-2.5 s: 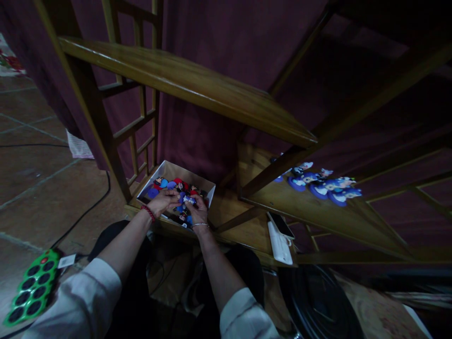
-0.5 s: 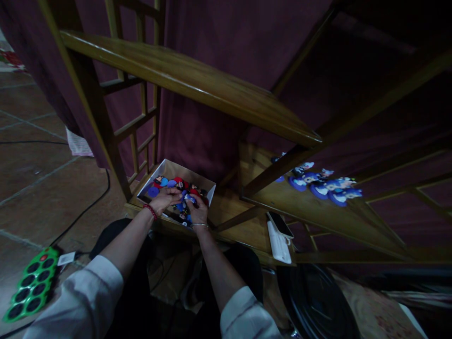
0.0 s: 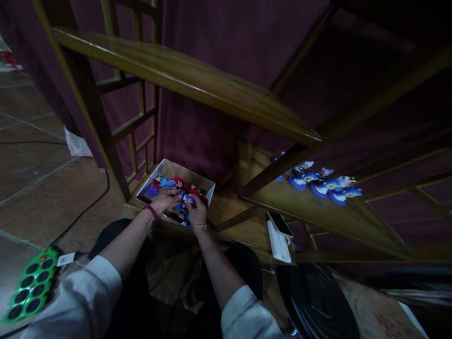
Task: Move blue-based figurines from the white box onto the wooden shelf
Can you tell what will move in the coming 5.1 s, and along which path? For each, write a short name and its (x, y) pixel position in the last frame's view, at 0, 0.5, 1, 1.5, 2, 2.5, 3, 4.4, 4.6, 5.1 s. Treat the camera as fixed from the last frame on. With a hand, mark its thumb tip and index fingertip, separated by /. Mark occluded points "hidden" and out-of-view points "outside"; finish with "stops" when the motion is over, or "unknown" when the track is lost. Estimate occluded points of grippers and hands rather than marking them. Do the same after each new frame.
white figurine on blue base: (189, 199) (188, 196) (186, 195) (188, 195) (187, 195) (189, 196) (192, 200) (240, 235) (250, 242) (292, 263)
left hand: (185, 197)/(183, 194) (186, 196)/(186, 197) (184, 196)/(184, 196) (188, 194)/(187, 196) (188, 195)/(187, 196) (186, 198)/(186, 198) (189, 203)/(190, 200) (246, 259)/(239, 235) (257, 267)/(250, 243) (301, 288)/(287, 271)
right hand: (187, 201)/(187, 195) (188, 199)/(185, 193) (186, 198)/(184, 195) (188, 196)/(187, 193) (189, 197)/(188, 195) (190, 199)/(189, 189) (195, 204)/(194, 201) (238, 249)/(236, 231) (247, 258)/(247, 238) (285, 281)/(287, 260)

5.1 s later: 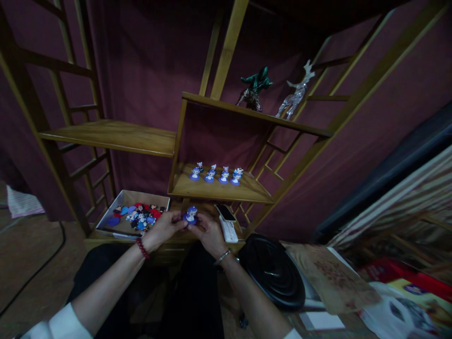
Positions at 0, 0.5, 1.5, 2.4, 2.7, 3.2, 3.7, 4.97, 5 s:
white figurine on blue base: (191, 216) (205, 206) (218, 190) (220, 185) (220, 185) (220, 185) (219, 185) (214, 180) (214, 179)
blue and white figurine on blue base: (210, 176) (210, 176) (210, 176) (212, 176) (211, 176) (211, 177) (212, 177) (205, 184) (205, 184)
left hand: (191, 223)/(190, 222) (205, 213)/(205, 209) (216, 195)/(217, 193) (211, 178)/(215, 172) (212, 178)/(214, 174) (212, 178)/(213, 176) (212, 178)/(212, 177) (206, 184)/(204, 182) (206, 184)/(204, 182)
right hand: (189, 227)/(190, 216) (203, 216)/(204, 207) (218, 198)/(219, 190) (220, 192)/(220, 186) (220, 192)/(221, 186) (220, 191)/(220, 186) (220, 191)/(221, 186) (213, 185)/(215, 181) (212, 185)/(214, 181)

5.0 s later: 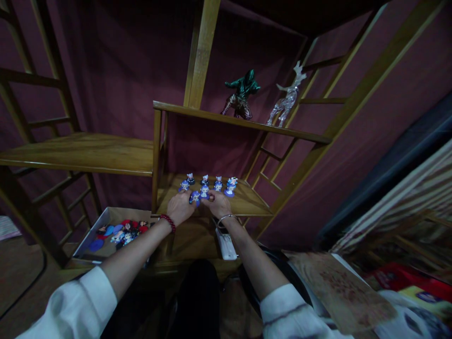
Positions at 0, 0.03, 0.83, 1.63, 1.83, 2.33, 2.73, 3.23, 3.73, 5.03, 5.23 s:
blue and white figurine on blue base: (195, 198) (195, 198) (192, 198) (190, 197) (189, 197) (186, 195) stops
left hand: (194, 200)/(193, 198) (194, 200)/(193, 198) (192, 202)/(190, 199) (189, 201)/(189, 198) (188, 201)/(188, 198) (186, 200)/(186, 197) (185, 200)/(185, 197) (183, 203)/(185, 198) (177, 201)/(184, 197) (167, 227)/(177, 225) (162, 235)/(171, 234)
right hand: (203, 200)/(205, 195) (202, 199)/(205, 195) (199, 195)/(201, 194) (202, 196)/(203, 191) (204, 195)/(205, 190) (194, 201)/(191, 196) (191, 203)/(189, 199) (188, 205)/(188, 198) (186, 207)/(188, 200) (185, 221)/(180, 219) (173, 232)/(168, 231)

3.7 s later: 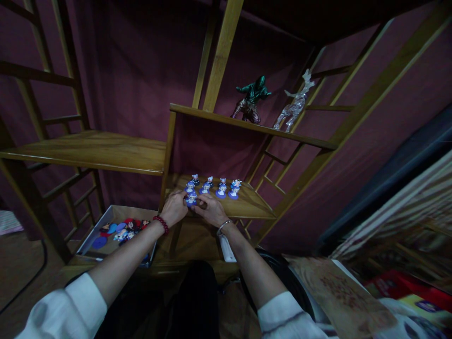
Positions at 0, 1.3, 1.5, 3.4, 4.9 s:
left hand: (183, 201)/(190, 197) (174, 226)/(184, 225) (169, 234)/(177, 234) (120, 245)/(124, 240) (127, 241)/(129, 241)
right hand: (193, 207)/(194, 200) (193, 221)/(187, 219) (181, 232)/(175, 230) (135, 244)/(131, 240) (132, 237)/(133, 238)

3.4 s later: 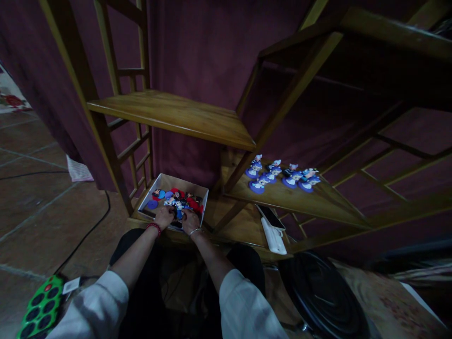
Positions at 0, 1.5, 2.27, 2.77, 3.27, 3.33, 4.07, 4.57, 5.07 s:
left hand: (172, 213)/(174, 210) (178, 212)/(178, 211) (170, 207)/(169, 200) (168, 206)/(169, 200) (169, 203)/(172, 200) (170, 202)/(172, 200) (175, 200)/(172, 195) (177, 199)/(176, 194) (179, 199)/(178, 198)
right hand: (185, 216)/(180, 211) (183, 209)/(183, 210) (184, 211)/(183, 208) (179, 208)/(176, 201) (178, 205)/(176, 201) (179, 204)/(177, 201) (180, 204)/(182, 194) (180, 203)/(181, 196) (182, 204)/(183, 199)

